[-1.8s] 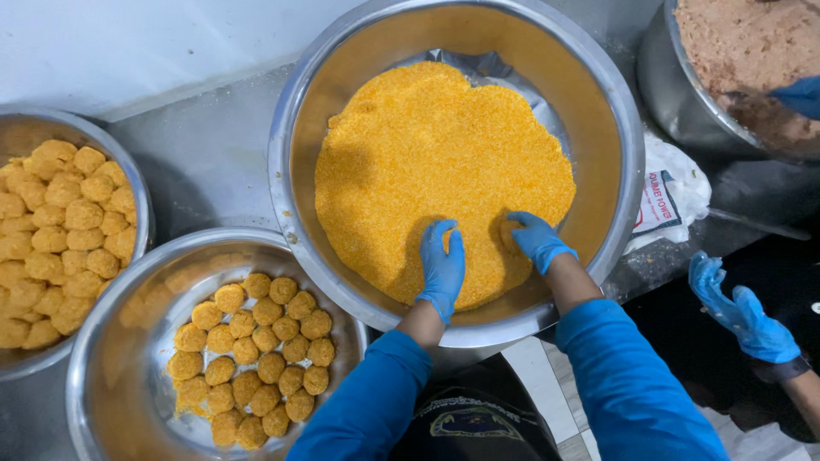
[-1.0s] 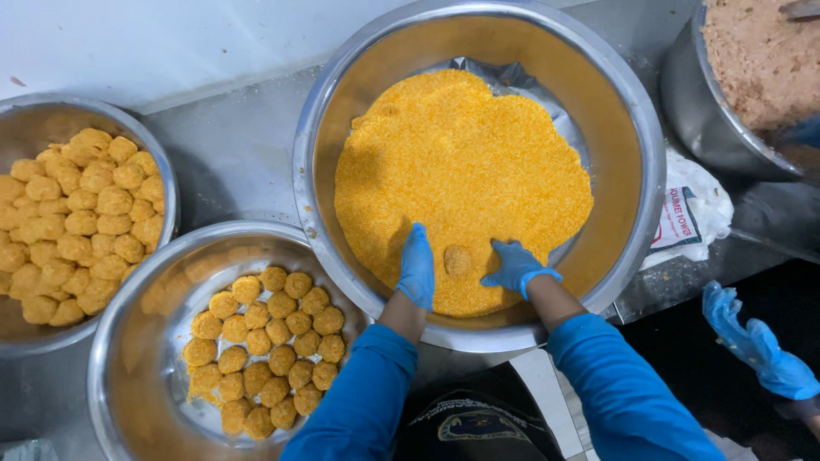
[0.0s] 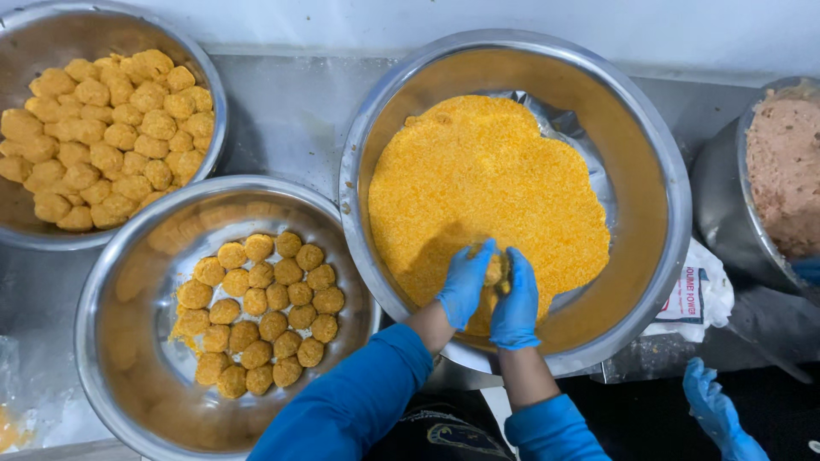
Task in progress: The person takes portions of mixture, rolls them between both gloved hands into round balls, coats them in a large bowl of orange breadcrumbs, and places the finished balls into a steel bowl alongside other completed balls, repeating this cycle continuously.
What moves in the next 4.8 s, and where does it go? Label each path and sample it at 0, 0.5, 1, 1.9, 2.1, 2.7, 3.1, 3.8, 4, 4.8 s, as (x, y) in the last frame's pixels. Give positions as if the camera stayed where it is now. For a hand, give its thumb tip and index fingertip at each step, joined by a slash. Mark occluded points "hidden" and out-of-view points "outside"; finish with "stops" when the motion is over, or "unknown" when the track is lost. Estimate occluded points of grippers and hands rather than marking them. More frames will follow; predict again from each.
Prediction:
left hand: (489, 238)/(496, 244) (481, 237)/(505, 250) (483, 235)/(508, 248) (473, 235)/(510, 245) (486, 231)/(520, 253) (493, 253)/(514, 249) (497, 243)/(515, 246) (473, 238)/(507, 237) (483, 236)/(520, 247) (472, 232)/(511, 240)
right hand: (523, 261)/(513, 247) (507, 261)/(499, 251) (509, 257)/(502, 251) (508, 257)/(493, 269) (549, 269)/(527, 254) (542, 268)/(509, 254) (549, 274)/(511, 259) (513, 260)/(491, 261) (560, 280)/(529, 260) (516, 257)/(499, 265)

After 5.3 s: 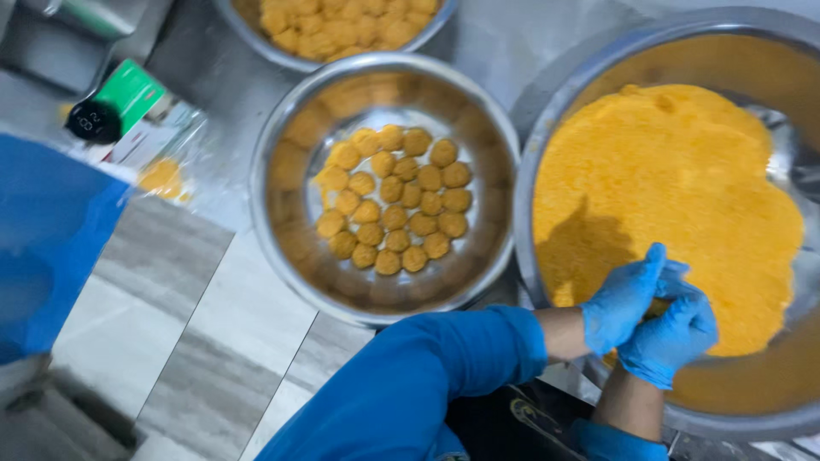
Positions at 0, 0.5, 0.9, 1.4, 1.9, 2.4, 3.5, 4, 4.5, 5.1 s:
breadcrumb-coated ball: (657, 305) (656, 288) (660, 294) (414, 195) (320, 208) stops
left hand: (661, 246)/(687, 267) (657, 230)/(683, 256) (660, 236)/(680, 245) (421, 170)/(429, 189) (312, 148)/(307, 164) (523, 213)/(519, 208) (557, 271)/(557, 261) (536, 240)/(540, 209) (548, 256)/(553, 225) (547, 264)/(542, 254)
right hand: (694, 289)/(660, 287) (691, 282)/(674, 270) (707, 279)/(681, 260) (636, 276)/(614, 275) (610, 280)/(596, 280) (562, 309)/(598, 278) (581, 285)/(602, 278) (551, 259)/(583, 236) (555, 264)/(601, 263) (598, 324)/(603, 318)

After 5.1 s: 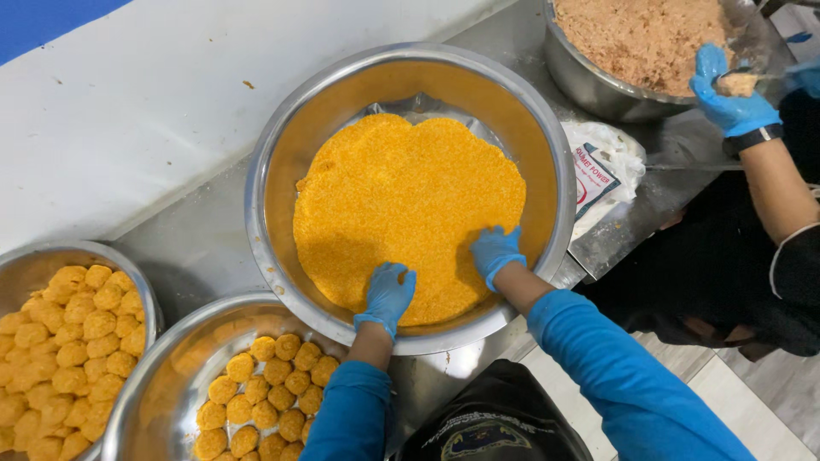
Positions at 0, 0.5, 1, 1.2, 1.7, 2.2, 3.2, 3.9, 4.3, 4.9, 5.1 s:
left hand: (412, 271)/(404, 270) (412, 266)/(412, 262) (409, 224)/(410, 208) (453, 258)/(437, 224) (438, 261)/(434, 263) (444, 250)/(439, 253) (455, 246)/(453, 249) (459, 250)/(458, 245) (462, 239)/(461, 239) stops
right hand: (478, 253)/(477, 246) (414, 288)/(409, 274) (440, 214)/(434, 220) (464, 213)/(436, 219) (453, 250)/(453, 241) (462, 276)/(451, 241) (466, 276)/(458, 250) (468, 259)/(465, 246) (464, 249)/(463, 239) (463, 239)/(462, 230) (460, 243)/(457, 231)

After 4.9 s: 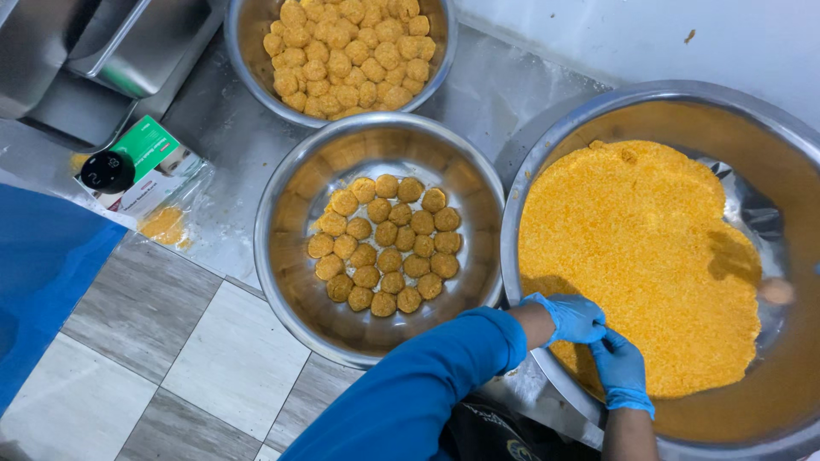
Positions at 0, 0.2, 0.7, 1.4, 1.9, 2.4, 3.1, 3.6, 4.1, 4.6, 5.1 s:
breadcrumb-coated ball: (775, 292) (775, 292) (775, 292) (790, 287) (801, 257) (706, 268) (681, 329) (679, 324) (677, 320) (664, 321) (664, 329)
left hand: (603, 335)/(600, 329) (600, 334)/(596, 331) (560, 339)/(552, 305) (582, 282)/(581, 279) (547, 301)/(548, 281) (565, 277)/(566, 287) (580, 264)/(602, 288) (573, 258)/(595, 285) (569, 252)/(594, 285) (585, 259)/(603, 282) (592, 270)/(607, 283)
right hand: (591, 334)/(596, 328) (586, 334)/(593, 325) (527, 352)/(568, 330) (673, 293)/(668, 290) (689, 279)/(681, 274) (596, 277)/(609, 266) (604, 292)/(577, 282) (598, 291)/(578, 284) (608, 297)/(593, 280) (622, 318)/(610, 296) (624, 330)/(605, 299)

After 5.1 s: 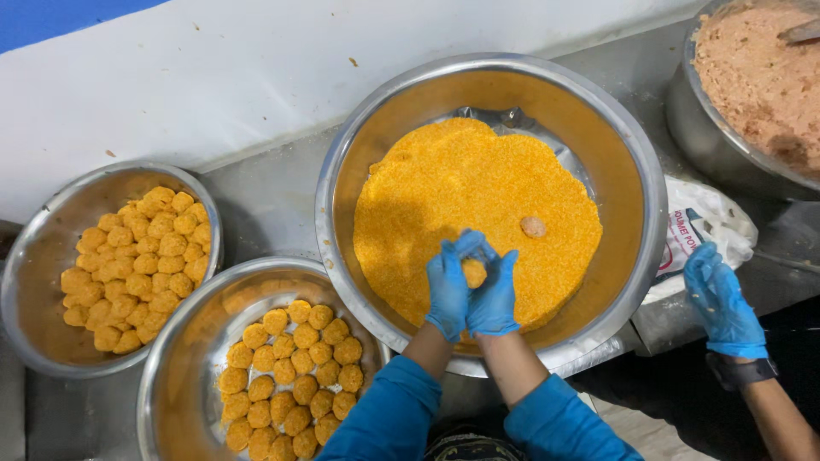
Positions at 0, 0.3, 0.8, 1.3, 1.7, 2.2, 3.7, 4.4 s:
breadcrumb-coated ball: (473, 271) (463, 271) hidden hidden hidden (400, 286) (210, 395) (210, 395)
left hand: (443, 244)/(469, 236) (432, 239)/(473, 241) (460, 241)/(486, 238) (497, 242)/(493, 233) (512, 215)/(515, 212) (401, 242)/(422, 235) (480, 265)/(460, 264) (479, 256)/(464, 242)
right hand: (508, 257)/(477, 250) (479, 258)/(476, 249) (526, 255)/(494, 245) (526, 235)/(494, 234) (542, 210)/(527, 195) (531, 212)/(505, 225) (471, 270)/(486, 255) (526, 256)/(533, 260)

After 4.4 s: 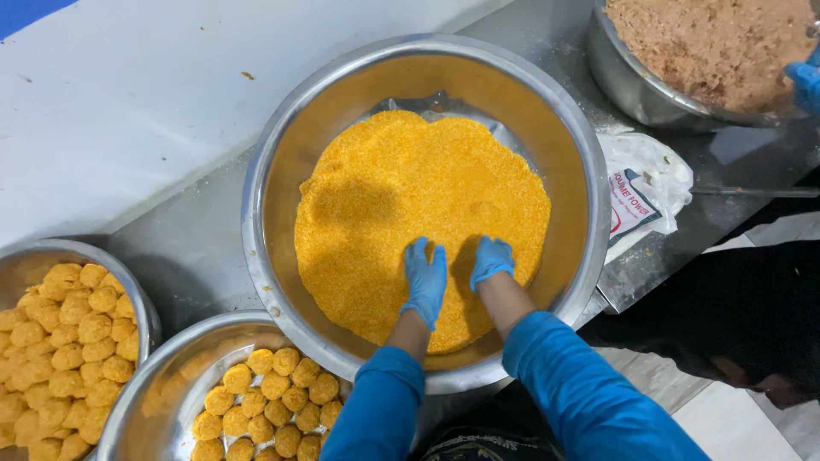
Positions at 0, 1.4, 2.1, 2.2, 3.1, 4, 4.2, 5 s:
breadcrumb-coated ball: (484, 215) (460, 269) (446, 280) (446, 279) (448, 286) (449, 291) (458, 283) (452, 283)
left hand: (441, 248)/(423, 238) (435, 268)/(447, 245) (418, 255)/(452, 248) (419, 257)/(452, 254) (424, 260)/(456, 251) (428, 259)/(454, 249) (441, 258)/(464, 253) (430, 253)/(458, 248)
right hand: (487, 237)/(495, 238) (487, 230)/(465, 244) (459, 254)/(449, 253) (483, 249)/(461, 244) (458, 263)/(453, 251) (453, 260)/(448, 269) (487, 255)/(469, 252) (478, 250)/(465, 252)

